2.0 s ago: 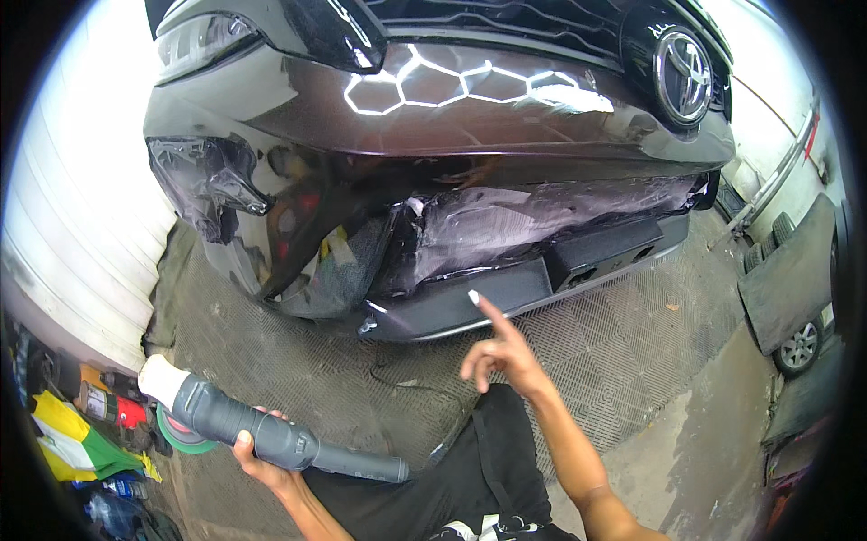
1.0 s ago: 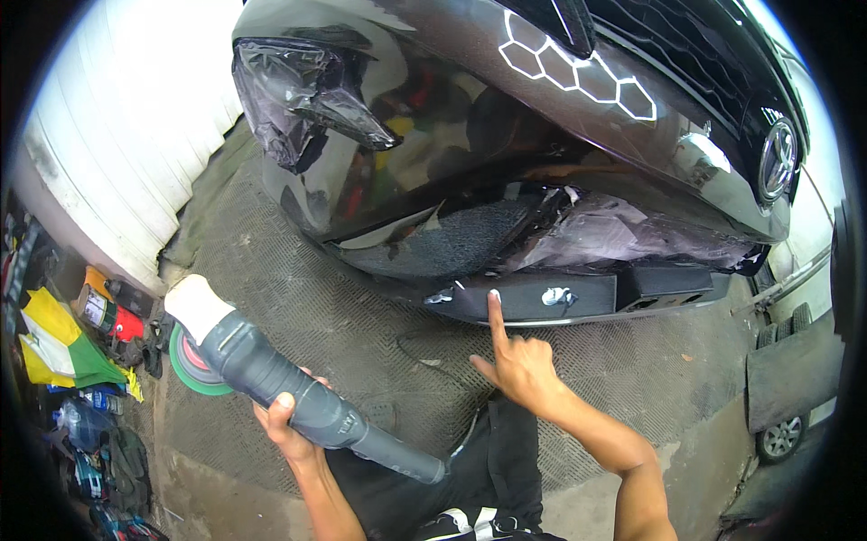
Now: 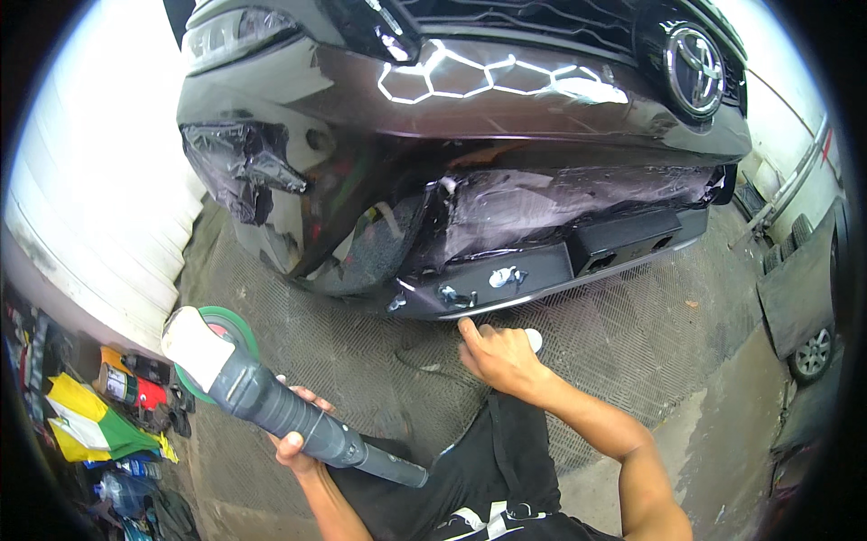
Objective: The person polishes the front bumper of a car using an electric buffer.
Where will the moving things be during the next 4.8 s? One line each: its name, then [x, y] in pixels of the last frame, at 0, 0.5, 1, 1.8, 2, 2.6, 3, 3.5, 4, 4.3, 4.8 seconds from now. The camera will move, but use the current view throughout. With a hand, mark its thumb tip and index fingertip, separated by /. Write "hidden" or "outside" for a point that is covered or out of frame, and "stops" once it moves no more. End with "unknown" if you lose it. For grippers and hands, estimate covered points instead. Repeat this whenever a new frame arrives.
gray electric buffer with green pad: [280, 410] [411, 388] [722, 286] [624, 271] [638, 269] [703, 235] [687, 202] [707, 155] [684, 102] [688, 106] [717, 196]
left hand: [294, 435]/[279, 374] [477, 480]/[478, 368] [753, 320]/[731, 287] [687, 388]/[695, 289] [687, 373]/[693, 268] [752, 360]/[768, 278] [768, 348]/[778, 240] unknown
right hand: [466, 345]/[470, 307] [488, 486]/[499, 410] [713, 447]/[699, 402] [629, 498]/[672, 367] [641, 497]/[680, 395] [715, 459]/[735, 391] [748, 471]/[779, 374] unknown

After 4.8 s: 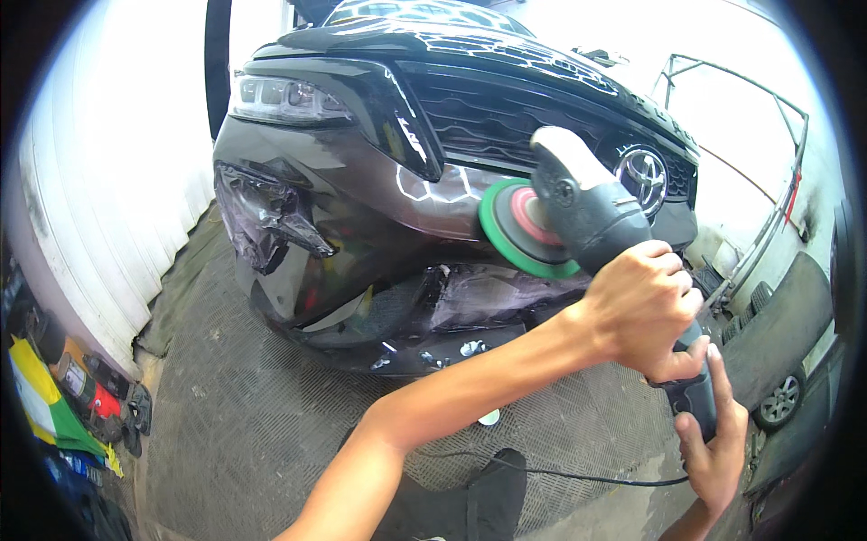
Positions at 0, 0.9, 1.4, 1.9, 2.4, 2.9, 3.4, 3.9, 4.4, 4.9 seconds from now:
gray electric buffer with green pad: [634, 277] [656, 285] [573, 317] [599, 314] [644, 303] [654, 295] [606, 298] [656, 298] [617, 305] [648, 302]
left hand: [691, 343]/[673, 307] [682, 336]/[680, 313] [596, 372]/[590, 300] [616, 362]/[597, 293] [655, 338]/[644, 285] [667, 338]/[674, 294] [625, 347]/[622, 295] [660, 333]/[671, 297] [633, 344]/[622, 294] [654, 341]/[669, 305]
right hand: [679, 424]/[714, 351] [670, 415]/[698, 362] [562, 481]/[601, 420] [576, 471]/[605, 409] [622, 452]/[650, 390] [653, 433]/[675, 380] [611, 458]/[630, 399] [656, 439]/[674, 384] [610, 456]/[628, 397] [634, 436]/[658, 391]

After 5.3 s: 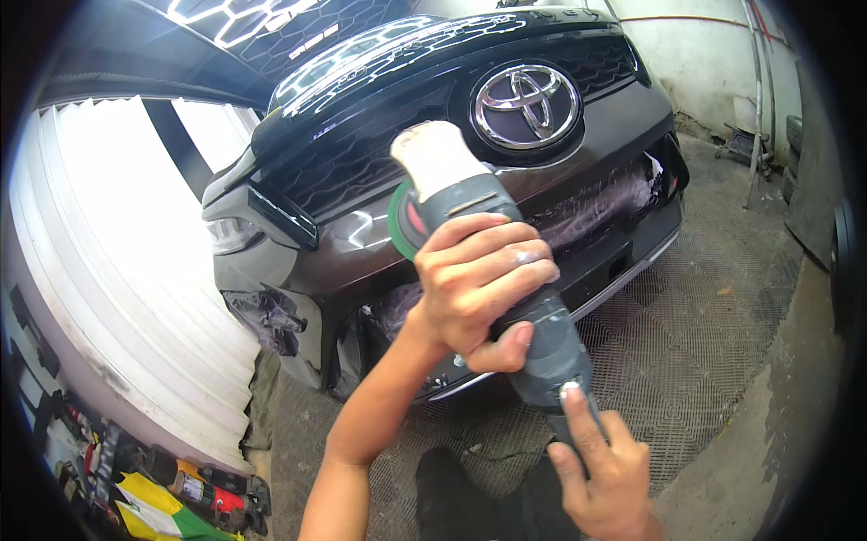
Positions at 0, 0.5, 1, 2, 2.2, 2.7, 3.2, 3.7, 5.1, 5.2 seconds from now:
gray electric buffer with green pad: [499, 277] [403, 326] [471, 300] [526, 275] [505, 278] [549, 268] [563, 250] [550, 275] [532, 286] [517, 288]
left hand: [529, 328]/[541, 267] [402, 357]/[415, 291] [474, 348]/[484, 259] [497, 279]/[518, 232] [468, 283]/[488, 234] [505, 258]/[522, 215] [487, 239]/[521, 193] [477, 268]/[508, 214] [460, 277]/[497, 225] [450, 283]/[486, 227]
right hand: [557, 446]/[562, 385] [491, 523]/[491, 444] [537, 489]/[541, 444] [558, 491]/[567, 430] [557, 492]/[558, 428] [574, 487]/[574, 433] [589, 480]/[611, 410] [594, 496]/[612, 426] [555, 508]/[571, 440] [562, 504]/[577, 434]

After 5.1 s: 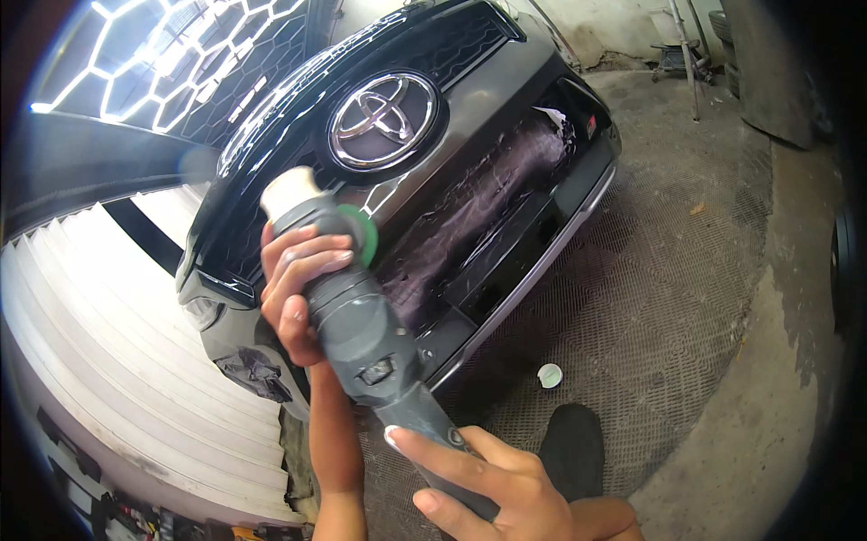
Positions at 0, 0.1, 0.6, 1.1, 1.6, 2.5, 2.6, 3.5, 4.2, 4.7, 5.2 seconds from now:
gray electric buffer with green pad: [344, 300] [329, 305] [398, 281] [323, 339] [357, 312] [293, 393] [301, 388] [396, 316] [332, 378] [434, 296] [303, 406]
left hand: [297, 308]/[341, 253] [292, 314]/[333, 258] [350, 290]/[400, 227] [285, 353]/[321, 295] [347, 353]/[372, 284] [280, 433]/[299, 380] [287, 426]/[306, 371] [399, 375]/[411, 321] [313, 428]/[331, 365] [475, 411]/[466, 340] [324, 476]/[341, 418]
right hand: [430, 491]/[399, 425] [436, 487]/[402, 420] [473, 481]/[465, 406] [422, 492]/[413, 407] [482, 444]/[452, 391] [407, 483]/[358, 456] [416, 482]/[368, 451] [478, 462]/[483, 404] [446, 512]/[435, 467] [534, 449]/[562, 384] [415, 505]/[398, 466]

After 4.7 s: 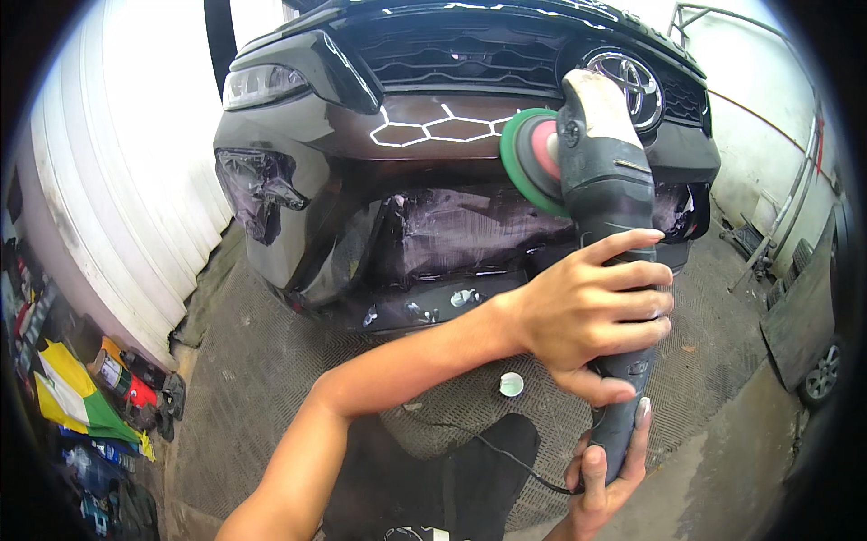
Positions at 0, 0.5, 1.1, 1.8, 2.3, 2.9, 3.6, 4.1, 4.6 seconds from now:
gray electric buffer with green pad: [616, 257] [403, 268] [610, 262] [465, 266] [617, 246] [495, 228] [637, 211] [558, 192] [511, 174]
left hand: [625, 386]/[652, 317] [414, 399]/[465, 318] [617, 377]/[642, 331] [489, 406]/[520, 325] [622, 348]/[647, 311] [495, 344]/[531, 267] [650, 306]/[668, 273] [594, 320]/[627, 256] [564, 307]/[588, 234]
right hand: [592, 448]/[633, 401] [447, 468]/[481, 414] [554, 464]/[606, 414] [509, 449]/[496, 400] [576, 418]/[619, 366] [521, 419]/[521, 350] [615, 390]/[658, 325] [582, 406]/[622, 327] [584, 406]/[604, 308]

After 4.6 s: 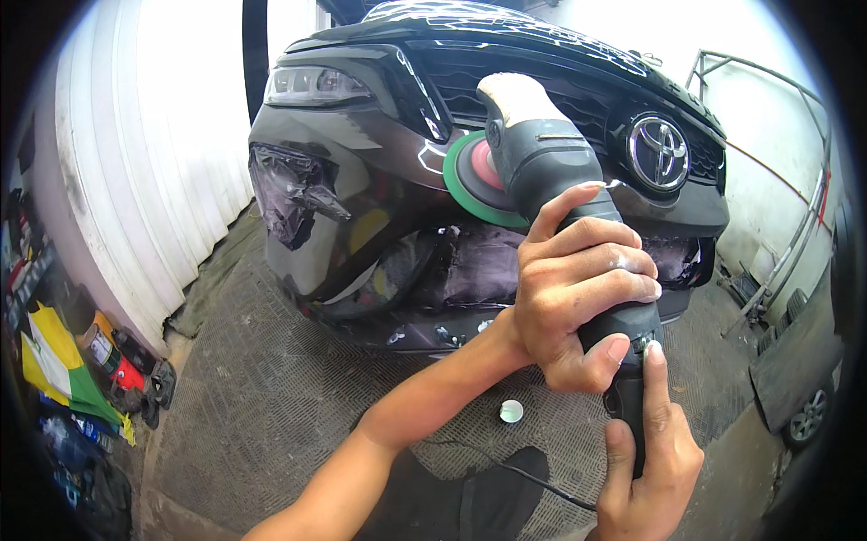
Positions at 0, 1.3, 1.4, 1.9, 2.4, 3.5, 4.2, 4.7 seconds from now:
gray electric buffer with green pad: [585, 233] [609, 175] [603, 174] [608, 207] [646, 265] [570, 287] [650, 286] [701, 318]
left hand: [619, 345]/[639, 289] [703, 250]/[692, 193] [698, 253]/[687, 196] [677, 297]/[677, 244] [660, 342]/[670, 302] [565, 316]/[498, 232] [663, 316]/[612, 236] [707, 341]/[677, 267]
right hand: [621, 423]/[645, 346] [737, 335]/[753, 254] [732, 337]/[748, 254] [691, 377]/[721, 298] [633, 423]/[674, 380] [552, 472]/[586, 420] [612, 459]/[653, 409] [644, 452]/[678, 417]

